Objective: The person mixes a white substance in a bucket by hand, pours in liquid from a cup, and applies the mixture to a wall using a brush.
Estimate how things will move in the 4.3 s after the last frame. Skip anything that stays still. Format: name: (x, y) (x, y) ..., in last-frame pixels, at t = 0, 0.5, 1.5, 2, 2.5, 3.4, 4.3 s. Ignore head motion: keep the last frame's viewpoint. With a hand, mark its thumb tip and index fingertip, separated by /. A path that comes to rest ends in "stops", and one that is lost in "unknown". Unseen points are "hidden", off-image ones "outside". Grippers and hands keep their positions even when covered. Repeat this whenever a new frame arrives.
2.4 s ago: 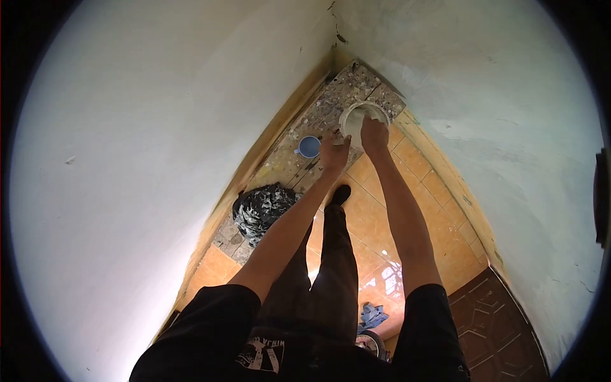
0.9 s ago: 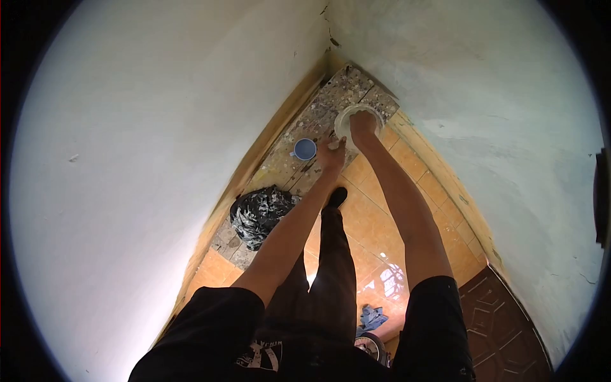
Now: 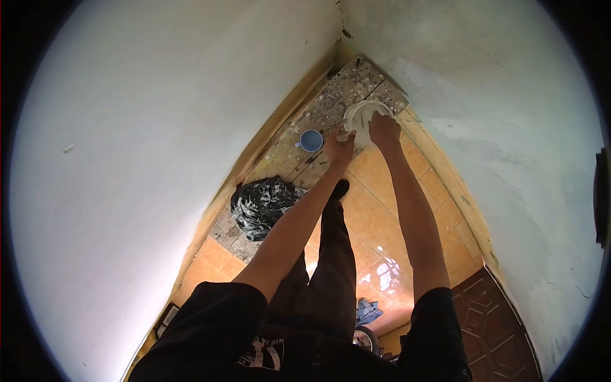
wide paintbrush with yellow-green bristles: (368, 122) (369, 124) (371, 136) (430, 169) (496, 255) hidden hidden
left hand: (354, 133)/(343, 120) (353, 135)/(344, 123) (356, 134)/(345, 124) (325, 175)/(316, 164) (366, 225)/(362, 212) unknown
right hand: (373, 121)/(377, 120) (373, 125)/(378, 125) (376, 150)/(375, 155) (426, 189)/(413, 192) (487, 279)/(471, 271) unknown

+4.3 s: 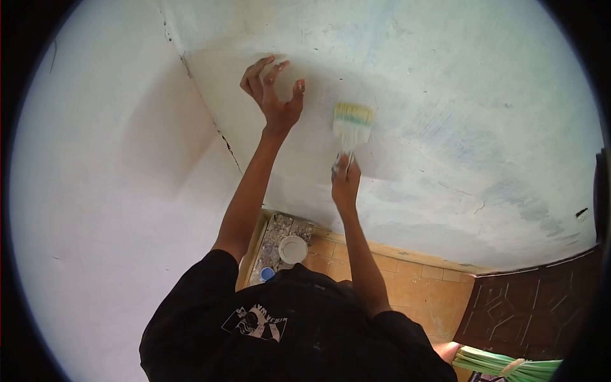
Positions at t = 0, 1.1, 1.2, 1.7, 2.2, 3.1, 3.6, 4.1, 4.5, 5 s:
wide paintbrush with yellow-green bristles: (350, 138) (334, 156) (347, 165) (395, 169) (398, 179) (459, 162) (473, 161) (474, 179) (507, 163) (507, 162)
left hand: (303, 77)/(287, 64) (299, 78)/(284, 62) (299, 79)/(284, 61) (306, 78)/(285, 61) (320, 201)/(313, 182) (388, 215)/(392, 197) (407, 213)/(409, 197) (418, 211)/(420, 195) (412, 219)/(414, 203) (409, 222)/(410, 208)
right hand: (343, 154)/(338, 166) (335, 170)/(331, 183) (348, 178)/(342, 189) (391, 188)/(378, 195) (396, 195)/(385, 206) (455, 178)/(442, 190) (471, 177)/(458, 189) (481, 201)/(491, 194) (521, 171)/(529, 162) (516, 159)/(521, 148)

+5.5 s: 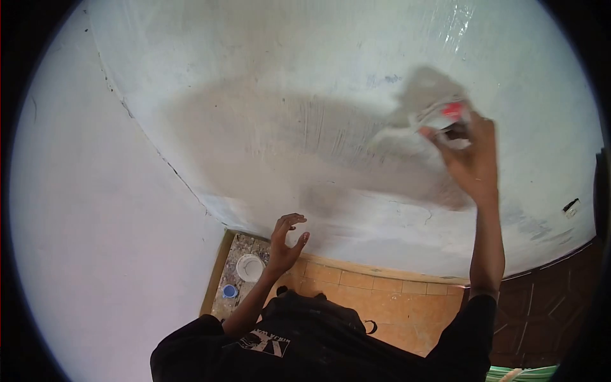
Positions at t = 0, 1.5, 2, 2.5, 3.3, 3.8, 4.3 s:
wide paintbrush with yellow-green bristles: (411, 136) (385, 104) (410, 101) (441, 131) (433, 162) (499, 157) (482, 162)
left hand: (307, 234)/(304, 220) (293, 222)/(292, 209) (288, 221)/(287, 208) (303, 229)/(303, 216) (342, 234)/(343, 221) (362, 239)/(363, 227) (366, 254)/(366, 241)
right hand: (423, 130)/(437, 112) (396, 101)/(414, 81) (433, 89)/(449, 78) (459, 130)/(471, 118) (439, 160)/(453, 137) (495, 196)/(511, 191) (464, 215)/(476, 199)

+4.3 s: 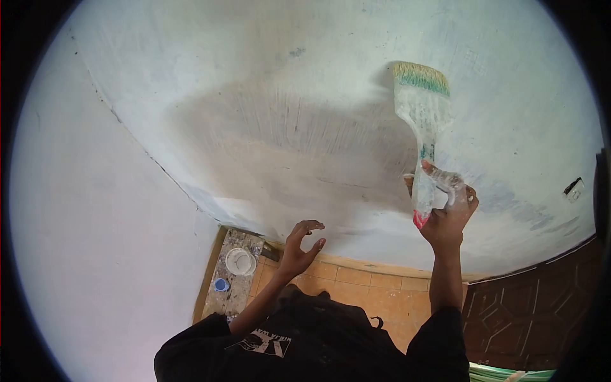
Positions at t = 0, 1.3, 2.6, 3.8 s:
wide paintbrush with yellow-green bristles: (425, 122) (388, 177) (403, 179) (333, 220)
left hand: (324, 240)/(322, 227) (314, 245)/(315, 232) (309, 243)/(311, 230) (282, 261)/(279, 249)
right hand: (411, 189)/(419, 167) (381, 198)/(371, 212) (393, 196)/(379, 211) (331, 235)/(327, 251)

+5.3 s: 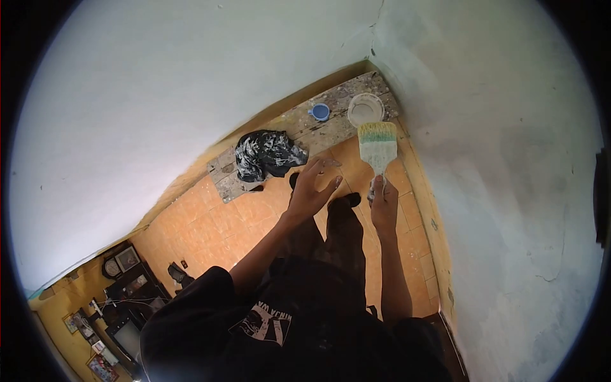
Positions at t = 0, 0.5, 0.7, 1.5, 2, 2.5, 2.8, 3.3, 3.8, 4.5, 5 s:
wide paintbrush with yellow-green bristles: (379, 159) (294, 140) (283, 147) (273, 139) (276, 148) (276, 148) (270, 142) (270, 142) (270, 142) (274, 148) (272, 141)
left hand: (339, 179)/(337, 165) (280, 152)/(277, 147) (265, 148)/(262, 144) (260, 144)/(258, 142) (260, 148)/(259, 146) (262, 149)/(260, 147) (263, 150)/(261, 148) (259, 149)/(258, 148) (263, 149)/(261, 147) (262, 149)/(261, 148) (246, 147)/(244, 144)
right hand: (380, 175)/(373, 191) (308, 158)/(311, 170) (295, 160)/(301, 170) (287, 149)/(297, 149) (287, 162)/(298, 167) (291, 161)/(303, 159) (280, 164)/(281, 153) (288, 177)/(284, 159) (288, 162)/(296, 153) (283, 163)/(291, 161) (281, 159)/(279, 166)

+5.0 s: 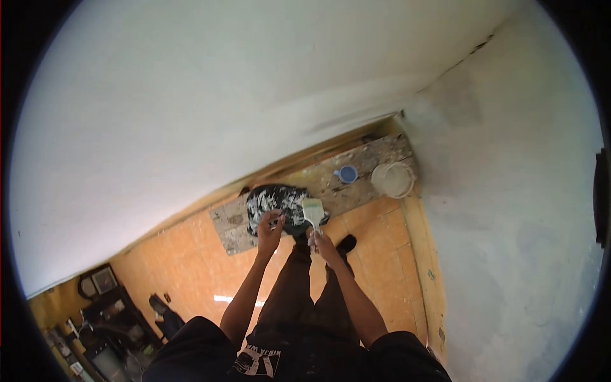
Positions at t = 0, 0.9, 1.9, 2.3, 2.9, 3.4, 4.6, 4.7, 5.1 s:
wide paintbrush with yellow-green bristles: (314, 216) (432, 246) (572, 305) hidden hidden (584, 280) hidden hidden (565, 331)
left hand: (282, 218)/(279, 214) (349, 219)/(348, 206) (506, 259)/(510, 245) (535, 242)/(539, 230) (552, 248)/(562, 240) (558, 256)/(570, 248) (560, 267)/(570, 257) stops
right hand: (315, 231)/(312, 238) (411, 250)/(396, 256) (553, 297)/(542, 295) (590, 259)/(582, 255) (567, 277)/(557, 274) (562, 276)/(552, 272) (559, 316)/(553, 309) (565, 323)/(560, 316) (548, 325)/(538, 325)

